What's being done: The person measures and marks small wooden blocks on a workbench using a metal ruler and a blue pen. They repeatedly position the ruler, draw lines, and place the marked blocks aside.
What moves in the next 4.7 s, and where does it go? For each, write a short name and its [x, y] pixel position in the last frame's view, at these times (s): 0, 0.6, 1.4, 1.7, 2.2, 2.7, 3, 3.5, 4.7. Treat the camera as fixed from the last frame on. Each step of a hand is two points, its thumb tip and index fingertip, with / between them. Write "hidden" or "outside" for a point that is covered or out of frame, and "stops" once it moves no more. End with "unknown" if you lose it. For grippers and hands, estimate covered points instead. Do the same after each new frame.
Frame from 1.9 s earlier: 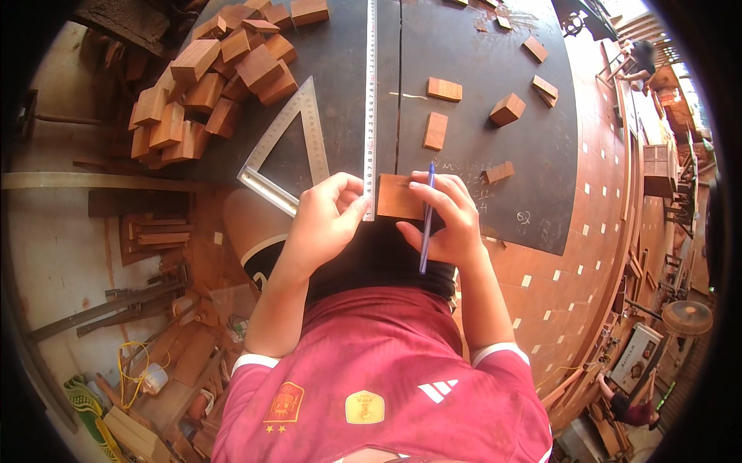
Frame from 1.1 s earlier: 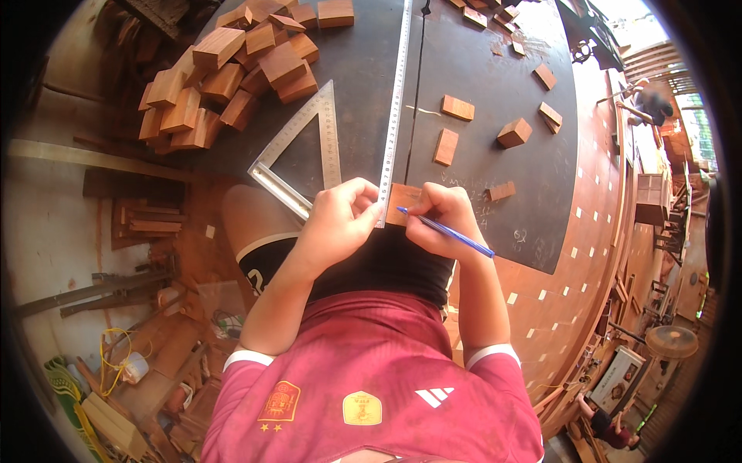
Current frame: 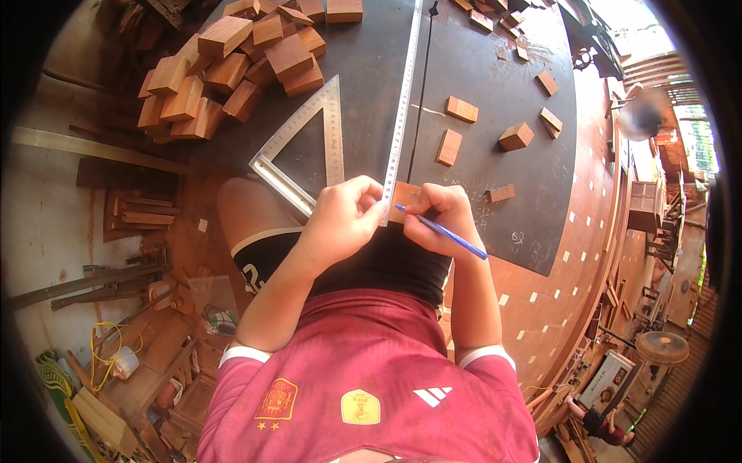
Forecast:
blue ballpoint pen: [442, 231] [441, 232] [440, 231] [446, 229] [439, 221] [441, 223] [459, 226] [432, 219] [454, 215]
metal triangle square: [306, 157] [306, 157] [306, 157] [306, 157] [306, 157] [306, 157] [306, 157] [306, 157] [366, 194]
left hand: [382, 203]/[380, 197] [383, 202]/[382, 196] [384, 203]/[382, 197] [383, 202]/[382, 195] [383, 202]/[385, 194] [384, 203]/[384, 191] [345, 172]/[345, 151] [273, 207]/[284, 209] [352, 233]/[353, 234]
right hand: [406, 214]/[423, 218] [405, 214]/[421, 219] [407, 216]/[420, 219] [408, 212]/[422, 216] [405, 202]/[423, 209] [408, 201]/[425, 210] [423, 202]/[434, 199] [405, 221]/[429, 183] [422, 194]/[426, 194]

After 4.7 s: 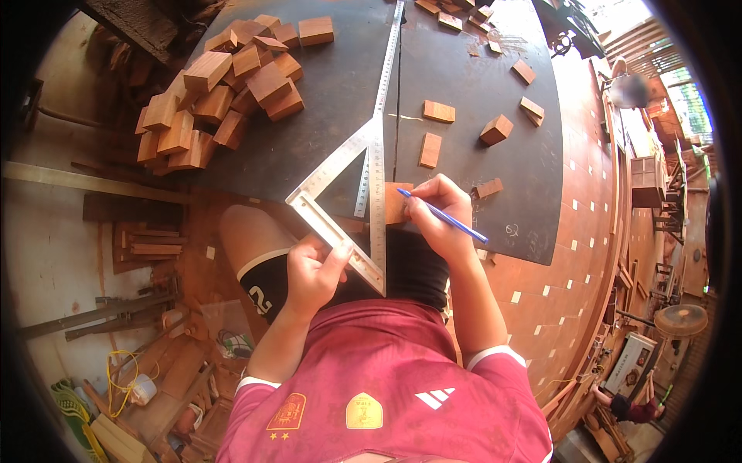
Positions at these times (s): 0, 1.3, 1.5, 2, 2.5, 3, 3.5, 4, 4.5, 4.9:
blue ballpoint pen: [443, 215] [434, 207] [434, 206] [433, 206] [433, 206] [433, 212] [432, 254] [464, 234] [447, 215] [446, 213]
metal triangle square: [350, 204] [355, 203] [355, 202] [355, 203] [354, 203] [355, 202] [355, 202] [341, 199] [366, 203] [365, 203]
left hand: [345, 243]/[347, 245] [350, 242]/[350, 246] [348, 242]/[348, 248] [346, 243]/[347, 246] [346, 242]/[347, 248] [346, 242]/[348, 246] [345, 242]/[347, 247] [326, 243]/[330, 248] [352, 242]/[355, 241] [352, 243]/[352, 246]
right hand: [409, 198]/[413, 199] [402, 192]/[404, 194] [403, 191]/[406, 194] [400, 191]/[405, 194] [400, 190]/[405, 197] [401, 195]/[407, 202] [402, 242]/[409, 244] [431, 215]/[437, 218] [416, 194]/[420, 195] [416, 194]/[419, 195]

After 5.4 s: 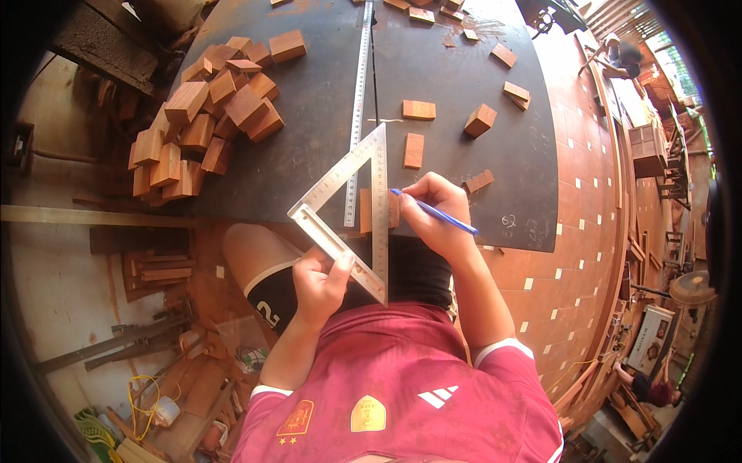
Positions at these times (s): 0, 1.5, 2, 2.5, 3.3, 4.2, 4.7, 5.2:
blue ballpoint pen: [434, 212] [442, 223] [434, 207] [429, 255] [454, 240] [449, 246] stops
metal triangle square: [352, 214] [354, 212] [353, 213] [353, 213] [291, 189] [288, 179] stops
square wooden block: [387, 210] [387, 210] [387, 210] [387, 210] [387, 210] [375, 221] [316, 175] [384, 218]
left hand: [347, 253]/[349, 252] [346, 252]/[349, 251] [347, 251]/[350, 250] [346, 252]/[348, 256] [282, 220]/[277, 228] [361, 244]/[353, 199] [272, 187]/[334, 193] [366, 210]/[363, 233]
right hand: [401, 196]/[406, 197] [405, 207]/[413, 212] [400, 194]/[407, 199] [399, 248]/[409, 249] [446, 210]/[452, 211] [440, 216]/[445, 218] stops

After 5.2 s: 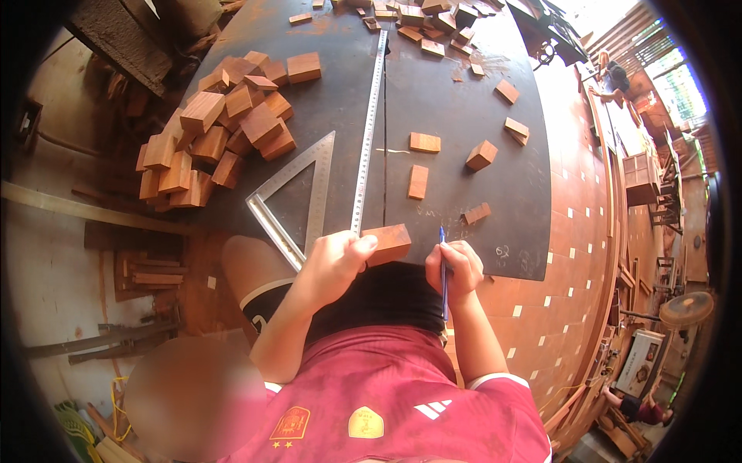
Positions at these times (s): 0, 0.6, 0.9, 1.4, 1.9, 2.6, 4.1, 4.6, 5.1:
blue ballpoint pen: [443, 273] [442, 277] [445, 272] [405, 235] [390, 230] [390, 246] [407, 257] [412, 250] [405, 249]
square wooden block: [386, 244] [389, 219] [389, 219] [387, 217] [372, 219] [370, 233] [375, 239] [366, 232] [366, 232]
left hand: [370, 236]/[365, 257] [330, 234]/[316, 243] [345, 244]/[334, 248] [344, 242]/[332, 245] [330, 242]/[324, 244] [340, 253]/[341, 246] [348, 250]/[348, 238] stops
right hand: [438, 244]/[443, 248] [436, 244]/[442, 245] [436, 243]/[442, 244] [378, 239]/[405, 205] [373, 243]/[378, 205] [365, 255]/[378, 221] [381, 251]/[387, 226] [377, 248]/[386, 245] [370, 244]/[383, 244]

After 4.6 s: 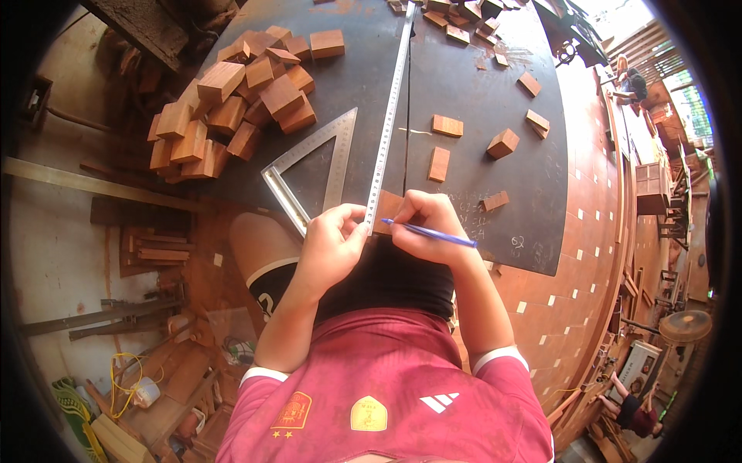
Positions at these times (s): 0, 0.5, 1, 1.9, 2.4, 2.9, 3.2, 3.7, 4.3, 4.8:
right hand: [395, 228]/[405, 226] [388, 223]/[401, 224] [390, 225]/[403, 224] [388, 225]/[401, 226] [389, 225]/[401, 226] [391, 226]/[400, 226] [391, 222]/[403, 223] [393, 212]/[407, 213] stops

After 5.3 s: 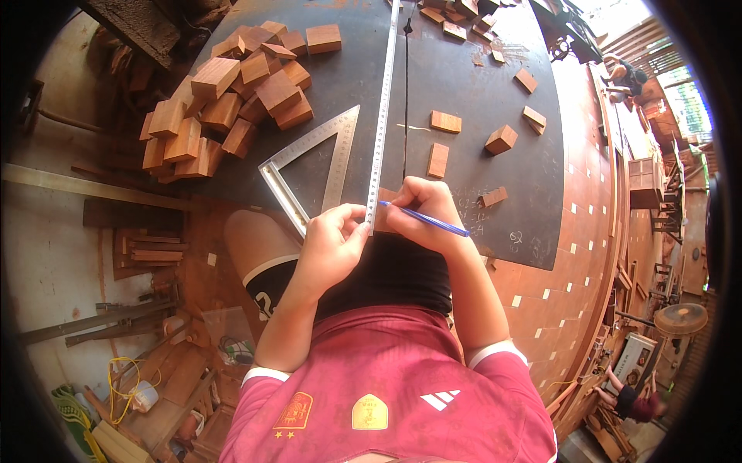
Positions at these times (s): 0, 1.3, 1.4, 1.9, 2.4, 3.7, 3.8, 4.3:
long steel ruler: [381, 115] [367, 101] stops
metal triangle square: [315, 176] [315, 181] [316, 180] [333, 196] [351, 201] stops
square wooden block: [385, 211] [394, 212] [398, 207] [395, 206] [400, 207] [393, 207] stops
left hand: [367, 225]/[369, 211] [303, 219]/[306, 231] [311, 220]/[312, 228] [332, 246]/[334, 249] [350, 251]/[353, 250] stops
right hand: [388, 210]/[406, 210] [392, 242]/[400, 196] [390, 234]/[413, 187] [383, 228]/[420, 186] [405, 213]/[420, 191] [403, 196]/[412, 199] stops

